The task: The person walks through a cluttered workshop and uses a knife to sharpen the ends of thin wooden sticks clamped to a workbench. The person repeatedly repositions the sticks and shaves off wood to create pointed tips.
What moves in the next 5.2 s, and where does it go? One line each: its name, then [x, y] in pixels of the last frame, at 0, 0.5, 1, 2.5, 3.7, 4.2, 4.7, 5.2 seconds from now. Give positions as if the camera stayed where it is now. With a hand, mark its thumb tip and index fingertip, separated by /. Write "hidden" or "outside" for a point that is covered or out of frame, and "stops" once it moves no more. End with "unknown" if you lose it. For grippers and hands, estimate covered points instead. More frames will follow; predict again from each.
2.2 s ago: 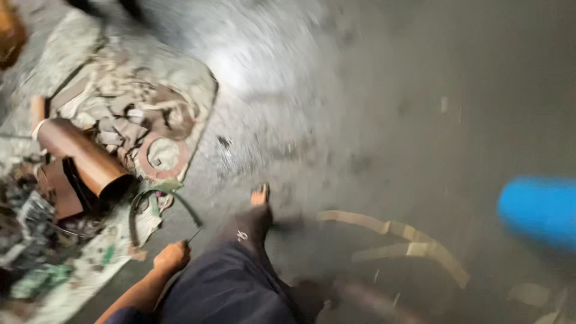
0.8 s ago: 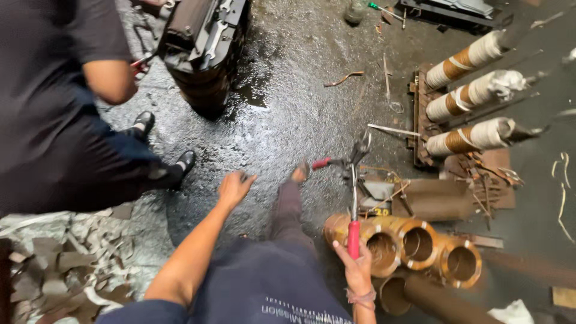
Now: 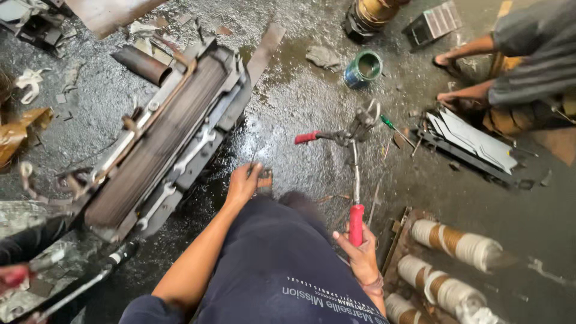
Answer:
red-handled cable cutters: [349, 157] outside outside outside outside outside outside outside
black-handled knife: [251, 167] outside outside outside outside outside outside outside
left hand: [259, 166]/[261, 170] outside/[290, 2] outside outside outside outside outside outside
right hand: [334, 236]/[343, 228] [373, 27]/[382, 22] outside outside outside outside outside outside

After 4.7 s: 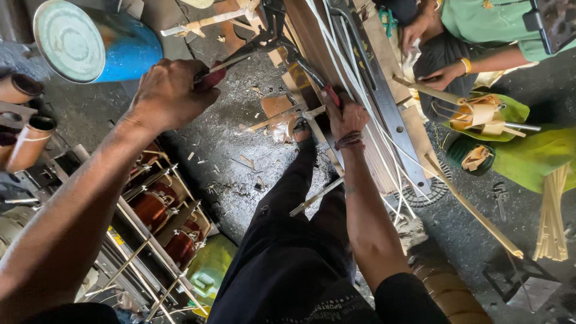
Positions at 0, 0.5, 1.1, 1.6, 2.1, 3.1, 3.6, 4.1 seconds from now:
red-handled cable cutters: [273, 47] [277, 40] [281, 25] [287, 12] [273, 27] [261, 29] [281, 56] [264, 58]
black-handled knife: [212, 70] [210, 57] [210, 18] [215, 1] [224, 54] [245, 43] [283, 82] [272, 76]
left hand: [212, 89]/[207, 84] [216, 75]/[201, 70] [215, 44]/[178, 53] [227, 42]/[216, 49] [245, 56]/[236, 84] [268, 61]/[259, 56] [313, 99]/[283, 79] [292, 99]/[275, 75]
right hand: [325, 94]/[334, 104] [323, 89]/[335, 103] [331, 78]/[352, 86] [333, 76]/[338, 76] [324, 86]/[340, 111] [338, 73]/[359, 105] [350, 93]/[358, 99] [333, 99]/[341, 102]

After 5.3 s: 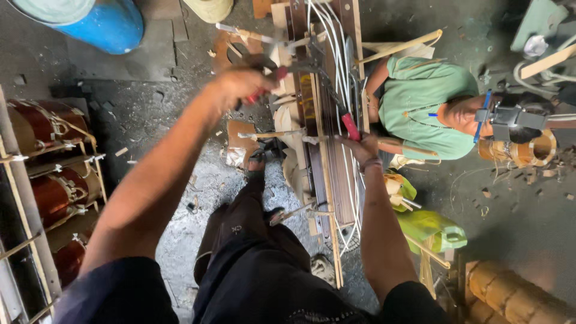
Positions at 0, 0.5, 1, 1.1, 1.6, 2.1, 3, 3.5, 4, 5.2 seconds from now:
red-handled cable cutters: [313, 76] [285, 137] [172, 115] [139, 87] outside outside stops
black-handled knife: hidden [254, 173] [135, 146] [103, 116] [52, 13] [87, 28] [239, 177] [236, 152] [219, 156] [226, 157]
left hand: [284, 93]/[280, 76] [277, 204]/[259, 173] [171, 154]/[157, 147] [138, 121]/[128, 116] [65, 16]/[64, 15] [88, 34]/[104, 44] [322, 44]/[318, 50] [322, 52]/[315, 53] [319, 42]/[316, 47] [321, 44]/[320, 48]
right hand: [340, 138]/[350, 141] [309, 191]/[302, 195] [199, 158]/[204, 164] [162, 128]/[174, 134] [75, 26]/[93, 30] [77, 59]/[103, 48] [225, 172]/[216, 181] [222, 143]/[209, 153] [208, 147]/[198, 160] [214, 150]/[205, 161]

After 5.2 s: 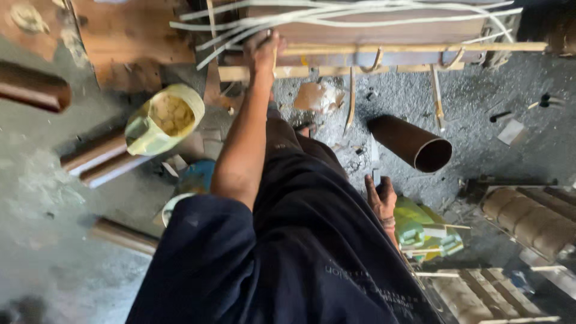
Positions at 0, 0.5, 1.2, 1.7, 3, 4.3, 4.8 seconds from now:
black-handled knife: [375, 169] [377, 164] [365, 150] [358, 146] [286, 78] [336, 64] hidden
left hand: [275, 37]/[278, 37] [271, 28]/[279, 34] [224, 148]/[205, 138] [279, 48]/[278, 62] [282, 79]/[292, 85] [323, 42]/[337, 62] [292, 58]/[305, 58]
right hand: [369, 180]/[374, 187] [370, 178]/[375, 184] [365, 161]/[358, 157] [358, 162]/[351, 162] [293, 76]/[307, 99] [338, 64]/[328, 61] [307, 71]/[306, 80]

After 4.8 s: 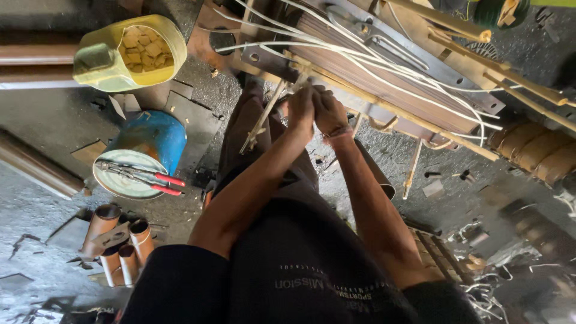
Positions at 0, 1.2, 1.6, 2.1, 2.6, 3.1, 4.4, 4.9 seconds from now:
black-handled knife: hidden [312, 125] [343, 114] [319, 117] [327, 139] [298, 132] [363, 77] [350, 116]
left hand: [316, 87]/[327, 92] [296, 98]/[299, 114] [331, 91]/[336, 95] [310, 109]/[306, 98] [310, 67]/[314, 76] [292, 92]/[295, 96] [279, 121]/[282, 120] [308, 78]/[305, 88]
right hand: [322, 102]/[315, 107] [308, 113]/[298, 110] [331, 106]/[323, 108] [323, 123]/[315, 139] [330, 134]/[321, 147] [301, 104]/[288, 112] [359, 84]/[358, 108] [354, 113]/[353, 131]

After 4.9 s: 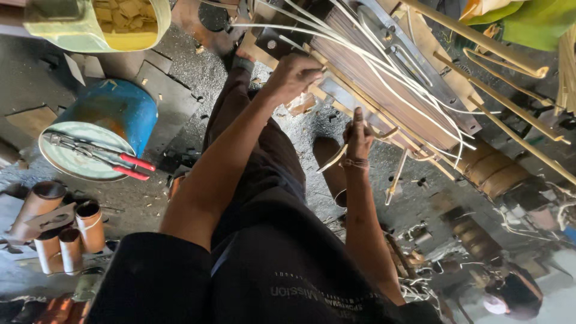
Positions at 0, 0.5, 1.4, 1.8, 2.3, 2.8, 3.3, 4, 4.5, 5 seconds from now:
black-handled knife: [356, 115] [339, 118] [380, 112] [348, 113] [317, 111] [373, 142] [330, 140] [344, 112] [337, 82] [319, 129]
left hand: [321, 68]/[316, 79] [307, 69]/[304, 73] [321, 65]/[313, 70] [316, 61]/[327, 60] [270, 104]/[253, 115] [324, 72]/[326, 57] [338, 39]/[332, 48] [286, 78]/[285, 73] [315, 69]/[314, 63] [300, 81]/[293, 88]
right hand: [362, 113]/[356, 130] [347, 120]/[334, 136] [390, 103]/[377, 126] [354, 116]/[348, 130] [318, 106]/[310, 117] [377, 146]/[358, 152] [337, 151]/[326, 149] [326, 110]/[327, 116] [318, 76]/[317, 83] [305, 128]/[306, 137]

